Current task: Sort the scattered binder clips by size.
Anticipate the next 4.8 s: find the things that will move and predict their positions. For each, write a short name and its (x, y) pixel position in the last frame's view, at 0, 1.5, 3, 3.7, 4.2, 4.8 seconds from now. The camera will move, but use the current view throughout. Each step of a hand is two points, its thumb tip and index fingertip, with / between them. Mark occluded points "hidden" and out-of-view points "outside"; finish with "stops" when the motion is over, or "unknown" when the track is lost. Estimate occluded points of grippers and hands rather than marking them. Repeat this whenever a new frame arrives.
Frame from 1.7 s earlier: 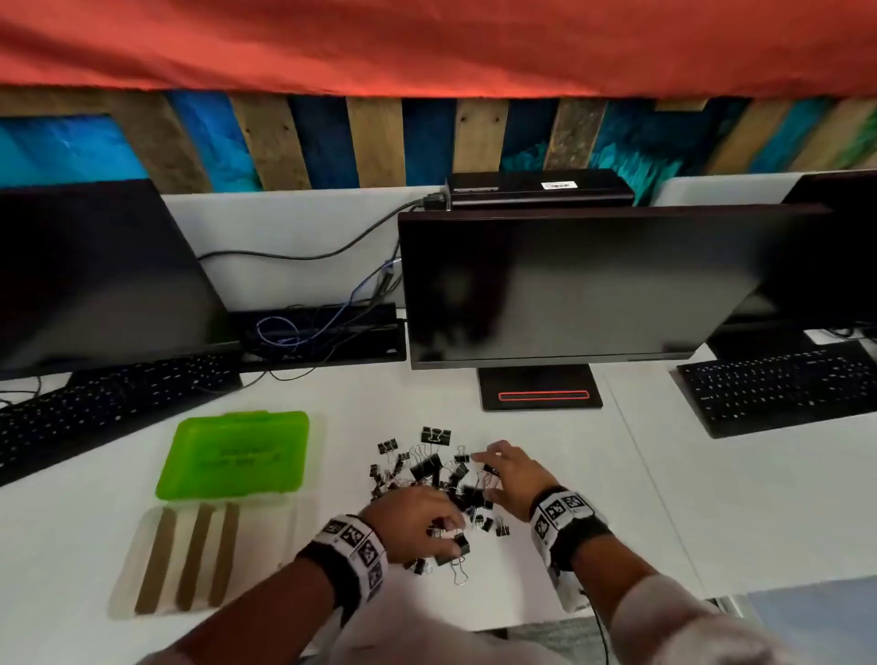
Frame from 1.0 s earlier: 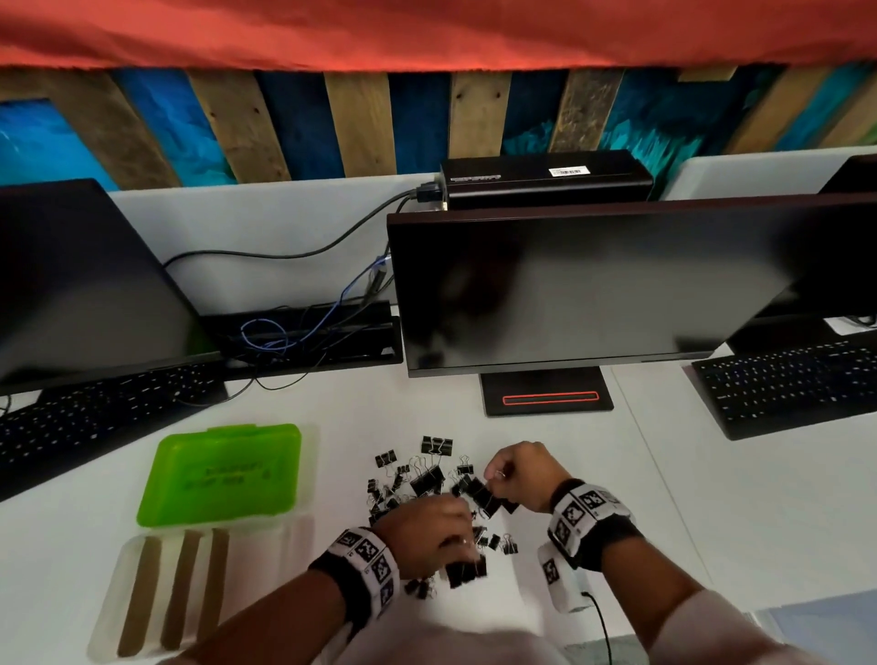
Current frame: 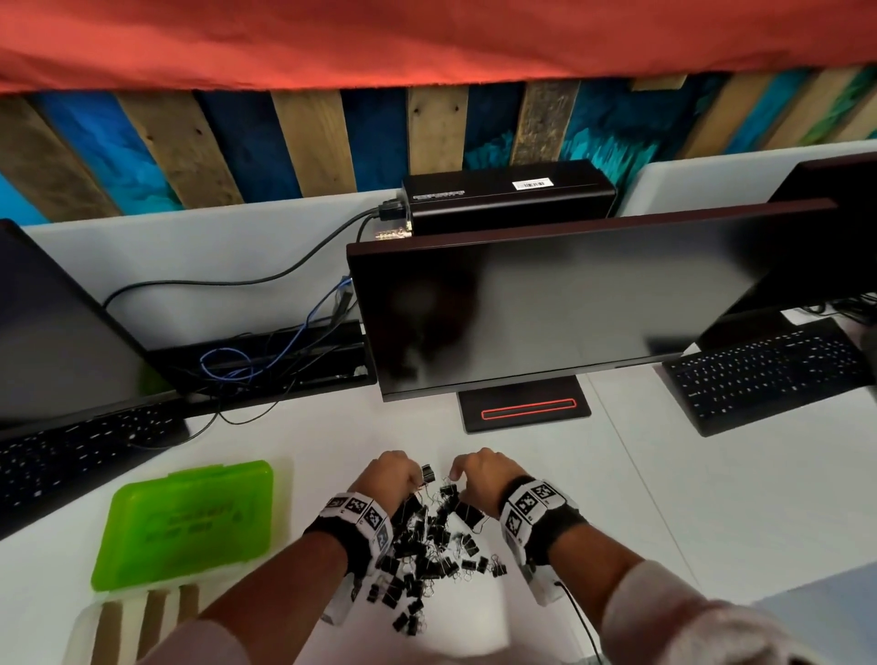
large black binder clip: hidden (540, 474) (560, 447) stops
bunch of large black binder clips: (469, 514) (541, 523) (561, 484) stops
left hand: (406, 484)/(418, 484) (532, 465)/(542, 467) (425, 497)/(441, 479) (372, 560)/(380, 541) (359, 522)/(369, 511) (345, 518)/(360, 484)
right hand: (465, 492)/(454, 477) (553, 506)/(548, 504) (494, 581)/(488, 528) (454, 522)/(424, 495) (444, 505)/(436, 503) (445, 500)/(428, 481)

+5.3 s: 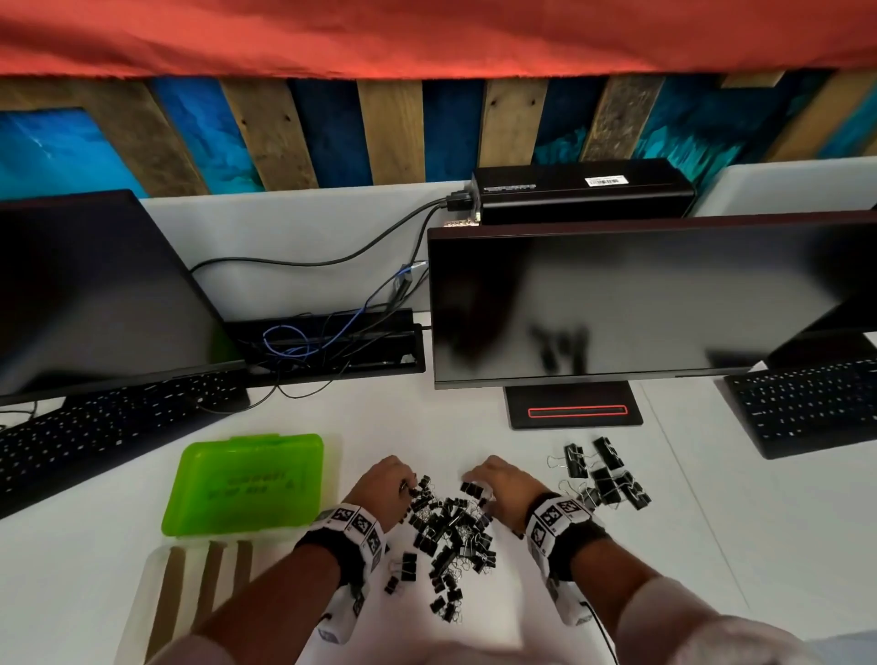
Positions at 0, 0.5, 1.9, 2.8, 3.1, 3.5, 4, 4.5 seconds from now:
left hand: (404, 488)/(416, 487) (386, 464)/(396, 468) (580, 568)/(608, 550) (405, 522)/(424, 479) (392, 517)/(408, 492) (397, 532)/(418, 494) (419, 540)/(433, 535) (375, 533)/(390, 531)
right hand: (489, 502)/(465, 478) (494, 484)/(470, 453) (634, 582)/(611, 562) (521, 527)/(500, 521) (512, 511)/(495, 510) (463, 514)/(452, 516) (476, 557)/(453, 541) (421, 559)/(404, 549)

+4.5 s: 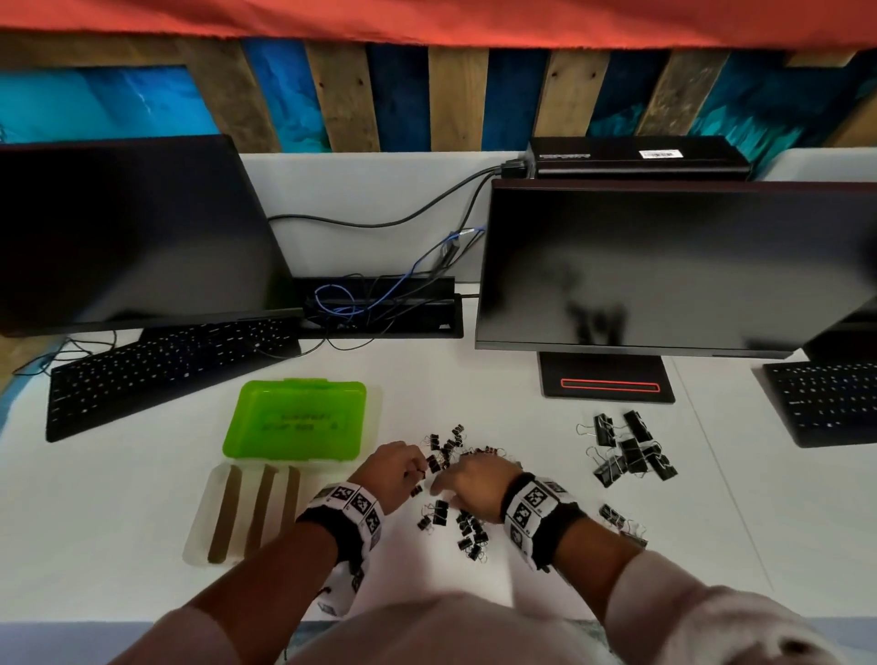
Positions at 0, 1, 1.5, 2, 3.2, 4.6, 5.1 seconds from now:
bunch of medium black binder clips: hidden (598, 525) (613, 525) (628, 526) stops
left hand: (412, 471)/(426, 472) (543, 484)/(553, 488) (474, 461)/(486, 463) (443, 458)/(454, 458) (535, 487)/(566, 480) (453, 464)/(471, 449) (456, 476)/(470, 452)
right hand: (454, 498)/(437, 488) (599, 508)/(592, 510) (504, 479)/(505, 489) (474, 475)/(477, 478) (636, 507)/(618, 505) (496, 458)/(483, 457) (507, 454)/(498, 452)

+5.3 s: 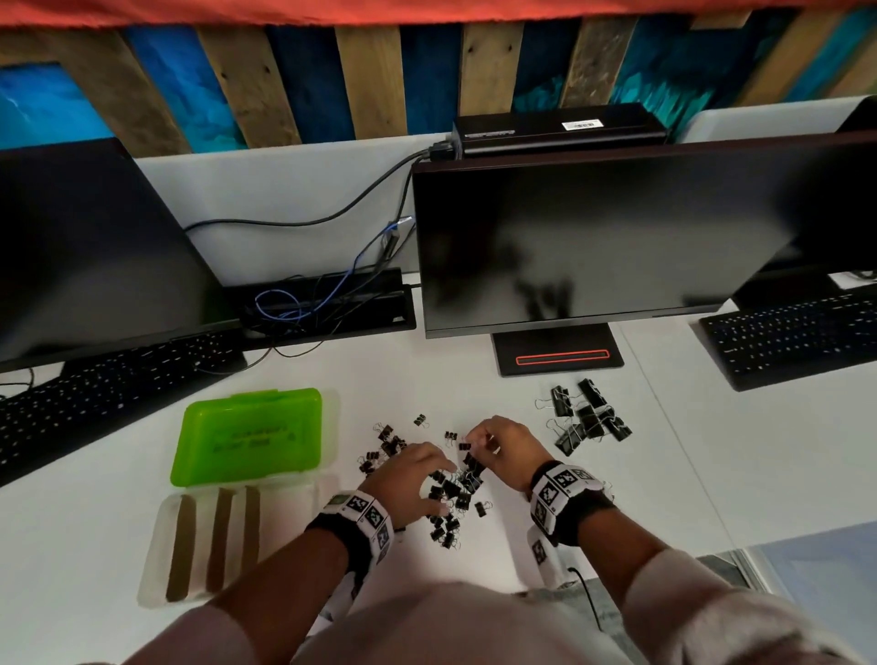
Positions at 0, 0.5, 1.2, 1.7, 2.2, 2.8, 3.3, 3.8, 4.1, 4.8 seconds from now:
bunch of small black binder clips: hidden hidden hidden hidden hidden hidden hidden (456, 467) (455, 476) (458, 439)
left hand: (447, 506)/(455, 466) (439, 501)/(441, 493) (517, 501)/(524, 480) (548, 509)/(559, 469) (474, 495)/(483, 476) (418, 503)/(430, 461) (428, 496)/(424, 493) (422, 509)/(443, 473) (430, 500)/(448, 464) (430, 466)/(431, 463)
right hand: (475, 448)/(471, 446) (490, 468)/(487, 469) (532, 503)/(528, 491) (574, 512)/(560, 485) (526, 480)/(508, 473) (467, 502)/(458, 496) (463, 473)/(445, 461) (459, 473)/(446, 455) (459, 479)/(452, 477) (469, 433)/(461, 434)

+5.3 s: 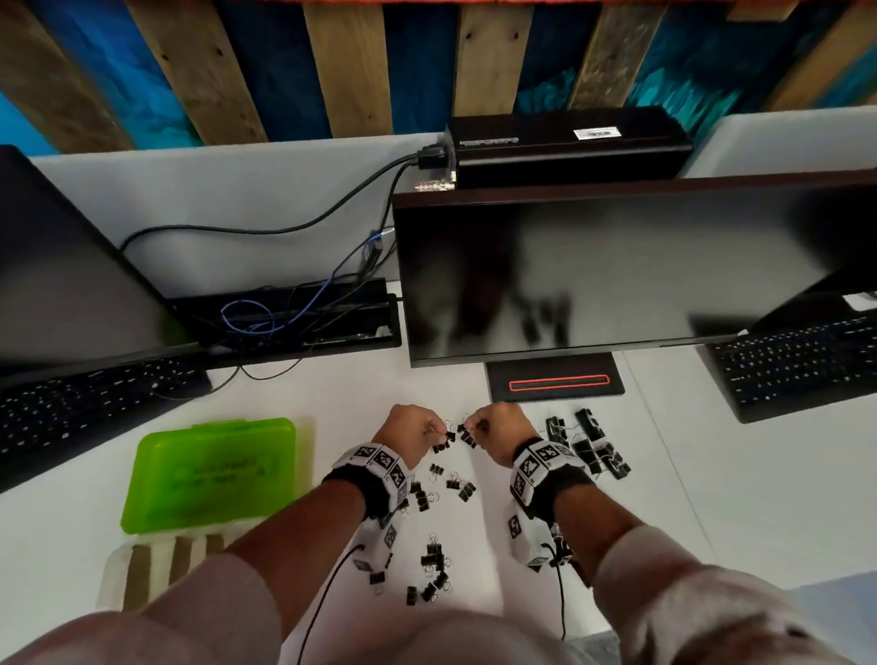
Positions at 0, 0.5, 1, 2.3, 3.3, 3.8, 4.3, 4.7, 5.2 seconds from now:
left hand: (442, 437)/(444, 434) (405, 428)/(430, 417) (375, 472)/(377, 450) (391, 501)/(405, 489) (378, 502)/(393, 509) (416, 442)/(423, 445) (433, 425)/(439, 428) (413, 420)/(436, 407) (363, 477)/(364, 441)
right hand: (477, 426)/(466, 430) (480, 427)/(465, 415) (412, 494)/(402, 463) (459, 439)/(449, 439) (465, 494)/(459, 486) (489, 443)/(478, 450) (468, 425)/(467, 429) (470, 429)/(460, 428) (408, 447)/(396, 449)

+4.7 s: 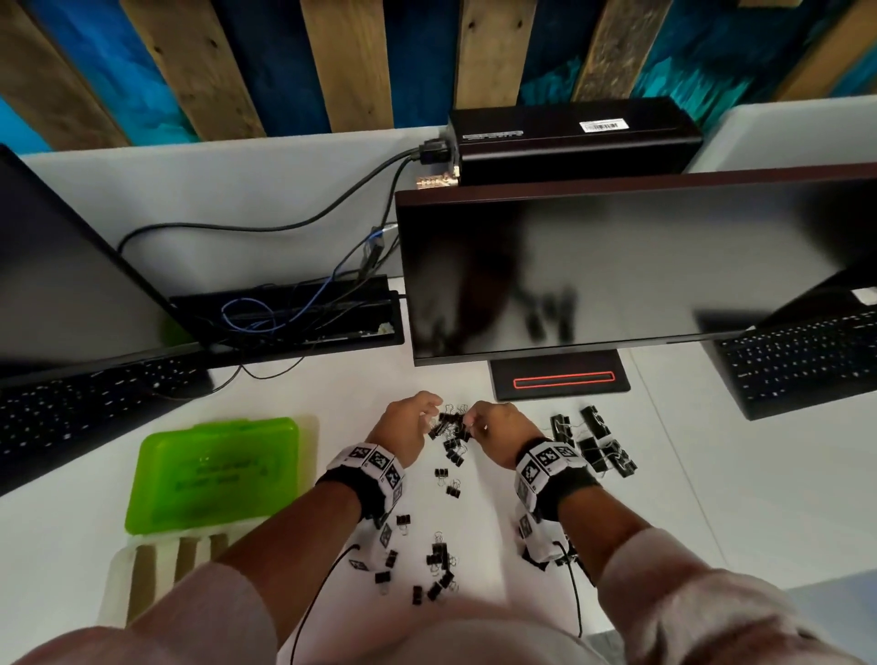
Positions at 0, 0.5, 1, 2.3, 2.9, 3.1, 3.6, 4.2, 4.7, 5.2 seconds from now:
left hand: (418, 419)/(440, 405) (368, 476)/(368, 440) (342, 448)/(357, 444) (368, 501)/(370, 507) (455, 445)/(461, 452) (456, 444)/(469, 440) (397, 481)/(410, 455) (375, 512)/(398, 488) (355, 524)/(383, 481) (367, 608)/(382, 482)
right hand: (475, 427)/(464, 427) (413, 446)/(400, 448) (433, 461)/(420, 461) (420, 482)/(402, 493) (557, 499)/(539, 500) (554, 506)/(537, 501) (475, 482)/(454, 473) (447, 520)/(424, 513) (420, 575)/(406, 512) (440, 547)/(408, 481)

